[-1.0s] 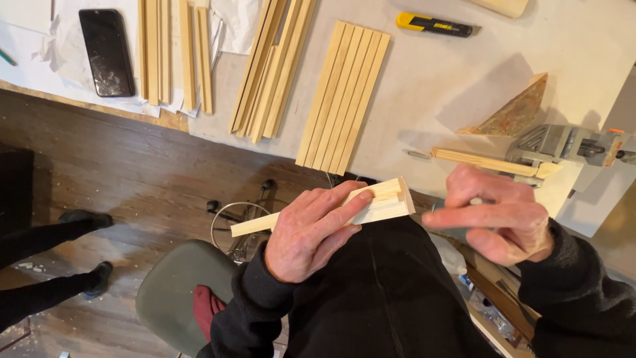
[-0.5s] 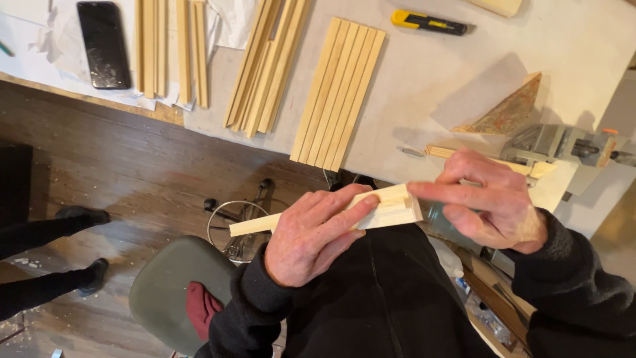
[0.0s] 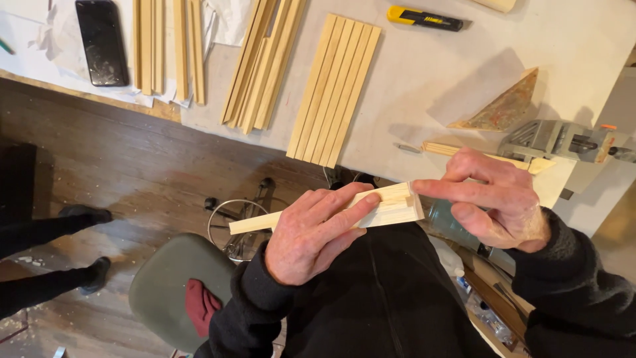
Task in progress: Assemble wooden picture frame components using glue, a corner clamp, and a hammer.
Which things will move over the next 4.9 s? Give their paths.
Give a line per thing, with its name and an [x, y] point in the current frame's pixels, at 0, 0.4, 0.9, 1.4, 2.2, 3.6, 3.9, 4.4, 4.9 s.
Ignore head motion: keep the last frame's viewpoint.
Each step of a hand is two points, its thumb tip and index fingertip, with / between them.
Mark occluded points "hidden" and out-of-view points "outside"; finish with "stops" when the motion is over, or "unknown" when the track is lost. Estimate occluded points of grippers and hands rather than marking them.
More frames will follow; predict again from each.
L-shaped wooden frame assembly: [336, 210] [338, 211] [331, 212] [330, 211] [333, 209] [357, 198] [363, 191] [351, 183] [414, 185]
left hand: [355, 235]/[372, 196] [359, 237]/[376, 197] [356, 229]/[373, 188] [355, 231]/[372, 189] [353, 229]/[371, 185] [369, 220]/[395, 179] [377, 214]/[398, 173] [362, 200]/[381, 163] [431, 209]/[461, 191]
right hand: [454, 198]/[427, 179] [468, 213]/[438, 197] [461, 230]/[426, 205] [456, 229]/[428, 194] [462, 223]/[433, 185] [502, 224]/[439, 178] [477, 259]/[443, 206] [384, 200]/[386, 184] [502, 226]/[504, 208]

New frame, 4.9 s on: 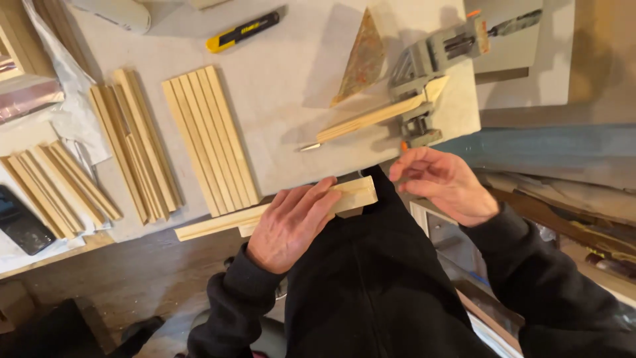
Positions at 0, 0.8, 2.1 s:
L-shaped wooden frame assembly: [288, 210] [432, 165] [413, 100]
left hand: [324, 216]/[331, 191] [457, 169]/[479, 137] [416, 117]/[430, 88]
right hand: [409, 188]/[402, 171] [538, 91]/[535, 110] [448, 21]/[438, 20]

